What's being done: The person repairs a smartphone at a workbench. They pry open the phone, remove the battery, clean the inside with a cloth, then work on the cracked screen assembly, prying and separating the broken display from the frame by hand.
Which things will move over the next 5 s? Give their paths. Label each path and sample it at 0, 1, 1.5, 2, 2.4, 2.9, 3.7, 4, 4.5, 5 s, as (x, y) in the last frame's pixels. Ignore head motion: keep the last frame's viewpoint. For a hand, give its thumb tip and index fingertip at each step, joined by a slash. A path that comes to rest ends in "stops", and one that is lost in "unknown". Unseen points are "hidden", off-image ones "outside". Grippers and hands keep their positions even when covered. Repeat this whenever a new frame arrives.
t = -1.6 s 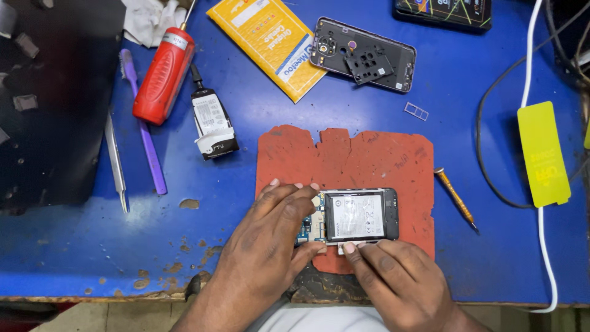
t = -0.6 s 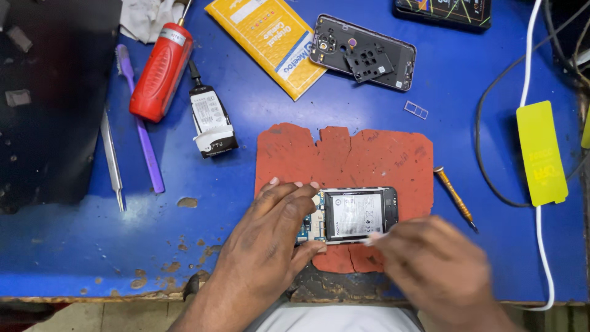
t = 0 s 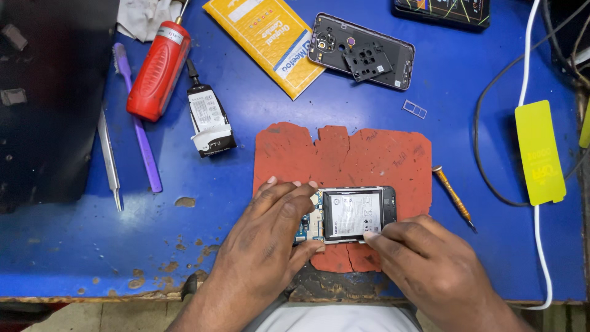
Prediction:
opened smartphone body: (343, 215) (341, 213) (340, 212) (342, 210) (354, 208) (354, 200) (354, 203) (355, 204) (350, 210) (336, 211)
flat phone battery: (354, 214) (354, 213) (354, 212) (356, 209) (364, 202) (360, 191) (360, 193) (361, 191) (363, 182) (349, 165)
small metal prying blade: (368, 237) (353, 244) (351, 242) (355, 240) (368, 229) (373, 216) (372, 221) (371, 220) (366, 227) (379, 235)
narrow black speaker cover: (389, 207) (389, 207) (389, 207) (390, 208) (401, 202) (399, 193) (398, 195) (399, 193) (398, 202) (388, 205)
left hand: (325, 249)/(310, 195) (330, 247)/(331, 203) (328, 238)/(332, 208) (330, 235)/(331, 212) (342, 232)/(338, 194) (343, 212)/(328, 175) (346, 215)/(330, 178) (346, 212)/(331, 178) (340, 193)/(327, 182) (326, 144)/(320, 146)
right hand: (378, 260)/(371, 234) (374, 270)/(365, 241) (368, 267)/(364, 243) (375, 258)/(368, 238) (385, 241)/(380, 225) (385, 223)/(386, 210) (384, 227)/(386, 216) (384, 227)/(384, 215) (383, 237)/(378, 224) (387, 239)/(391, 232)

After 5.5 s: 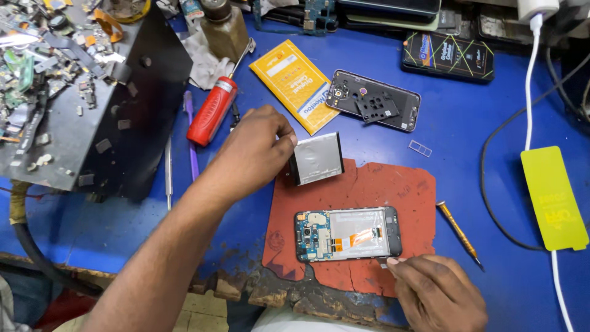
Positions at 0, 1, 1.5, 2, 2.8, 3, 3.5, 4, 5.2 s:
opened smartphone body: (348, 234) (348, 234) (350, 238) (349, 241) (342, 238) (338, 239) (329, 232) (333, 234) (325, 219)
flat phone battery: (317, 158) (308, 167) stops
small metal prying blade: (387, 264) (437, 250) (440, 261) (441, 261) hidden hidden hidden hidden hidden
left hand: (294, 138)/(289, 139) (266, 210)/(267, 202) (311, 276)/(304, 212) (310, 274)/(306, 214) (312, 256)/(315, 196) (314, 258)/(317, 196) (314, 258)/(321, 190) (316, 256)/(317, 192) (308, 261)/(316, 194)
right hand: (396, 266)/(397, 258) (451, 259)/(453, 248) (448, 273)/(446, 261) (450, 276)/(448, 265) (378, 264)/(357, 245) (373, 256)/(350, 241) (384, 255)/(367, 237) (376, 268)/(370, 251) (341, 271)/(343, 250)

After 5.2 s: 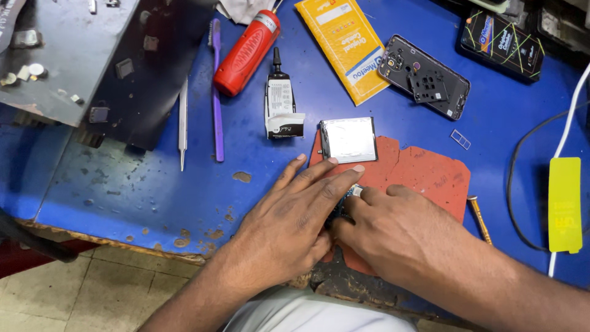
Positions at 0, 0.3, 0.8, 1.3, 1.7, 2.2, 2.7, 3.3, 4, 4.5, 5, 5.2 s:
opened smartphone body: (350, 198) (364, 218) (360, 217) (357, 215) (359, 214) (363, 215) (378, 222) (380, 223) (364, 223) (371, 226) (379, 228) (379, 228)
small metal prying blade: hidden hidden hidden hidden hidden hidden hidden hidden (446, 248) (438, 248) (433, 243) (422, 242)
left hand: (325, 240)/(353, 171) (336, 237)/(356, 170) (333, 234)/(349, 174) (330, 232)/(345, 171) (331, 233)/(347, 172) (328, 233)/(346, 171) (332, 233)/(347, 170) (330, 234)/(344, 171) (309, 244)/(322, 178) (351, 259)/(379, 195) (365, 259)/(396, 203) (367, 259)/(392, 201)
right hand: (355, 252)/(357, 231) (392, 248)/(377, 229) (383, 250)/(360, 230) (374, 247)/(360, 230) (380, 244)/(367, 230) (380, 240)/(373, 229) (423, 244)/(415, 236) (468, 255)/(454, 252) (472, 247)/(475, 236) (437, 255)/(448, 245) (429, 261)/(436, 255) (429, 257)/(430, 243)

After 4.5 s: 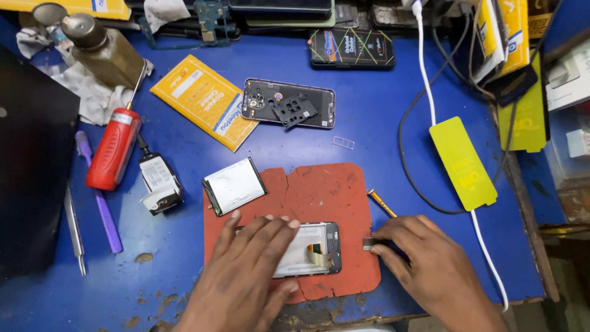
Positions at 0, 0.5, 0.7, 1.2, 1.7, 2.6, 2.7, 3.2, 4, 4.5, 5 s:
opened smartphone body: (297, 250) (304, 249) (303, 249) (305, 251) (307, 251) (310, 263) (309, 262) (294, 247) stops
small metal prying blade: (372, 244) (369, 240) (357, 244) (345, 245) (343, 246) (354, 254) (354, 253) hidden hidden (335, 245) (325, 237)
narrow black speaker cover: (334, 246) (334, 246) (334, 246) (334, 246) (334, 246) (344, 255) (343, 254) (333, 245) (366, 228) (354, 207) (354, 207)
left hand: (291, 287)/(290, 219) (304, 283)/(306, 221) (305, 282)/(302, 220) (310, 282)/(300, 225) (314, 284)/(302, 228) (315, 298)/(307, 243) (314, 297)/(306, 240) (305, 291)/(305, 244) (306, 288)/(304, 252) (301, 279)/(304, 255) (305, 276)/(304, 254)
right hand: (374, 251)/(381, 237) (372, 258)/(376, 251) (368, 255)/(365, 242) (354, 252)/(355, 237) (351, 255)/(352, 242) (364, 255)/(356, 245) (365, 254)/(356, 244) (370, 241)/(370, 216) (371, 229)/(375, 202) (343, 242)/(346, 231) (331, 240)/(336, 230)

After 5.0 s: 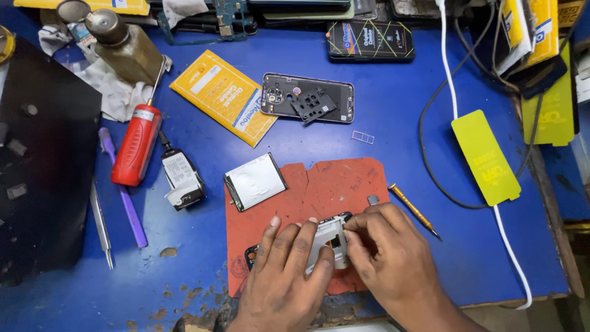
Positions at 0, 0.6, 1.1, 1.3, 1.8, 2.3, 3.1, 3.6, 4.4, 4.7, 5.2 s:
opened smartphone body: (316, 243) (317, 242) (321, 245) (321, 244) (322, 243) (323, 243) (315, 243) (311, 241) (309, 227) (326, 232) (340, 241)
small metal prying blade: (343, 232) (341, 233) (344, 235) (343, 234) (345, 234) (343, 233) (335, 237) (358, 234) (389, 222) (400, 225) (400, 225)
left hand: (323, 271)/(322, 249) (324, 268)/(322, 248) (328, 268)/(325, 253) (327, 267)/(323, 251) (328, 266)/(326, 248) (333, 267)/(323, 252) (324, 266)/(322, 247) (326, 271)/(318, 247) (320, 259)/(286, 217) (333, 267)/(311, 210) (319, 286)/(304, 204)
right hand: (349, 235)/(354, 226) (347, 235)/(353, 225) (349, 236)/(355, 229) (350, 235)/(355, 228) (352, 238)/(356, 225) (349, 233)/(356, 227) (349, 249)/(338, 228) (373, 245)/(362, 226) (392, 229)/(394, 215) (376, 262)/(393, 203) (379, 273)/(392, 199)

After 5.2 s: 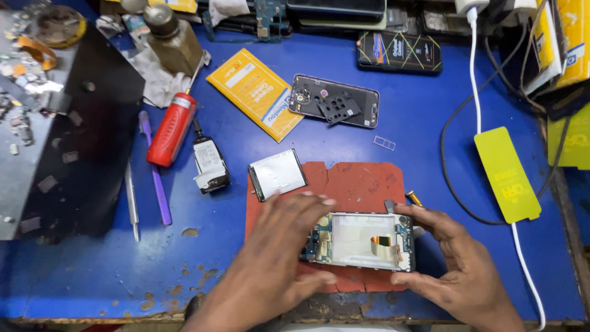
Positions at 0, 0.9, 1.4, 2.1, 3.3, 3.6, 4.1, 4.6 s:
opened smartphone body: (358, 240) (318, 246) (316, 248) (316, 248) (322, 248) (315, 248) stops
white cleaning cloth: (159, 81) (159, 77) (151, 81) (397, 234) (345, 243) (321, 234) (317, 236) (313, 255)
left hand: (331, 284)/(325, 201) (178, 122)/(176, 103) (144, 118)/(142, 118) (294, 261)/(297, 230) (295, 274)/(290, 214) stops
right hand: (391, 279)/(410, 207) (363, 254)/(367, 236) (377, 250)/(381, 242) (389, 237)/(397, 225) (368, 266)/(345, 235) (345, 263)/(317, 231) (339, 257)/(315, 237) (340, 281)/(317, 260)

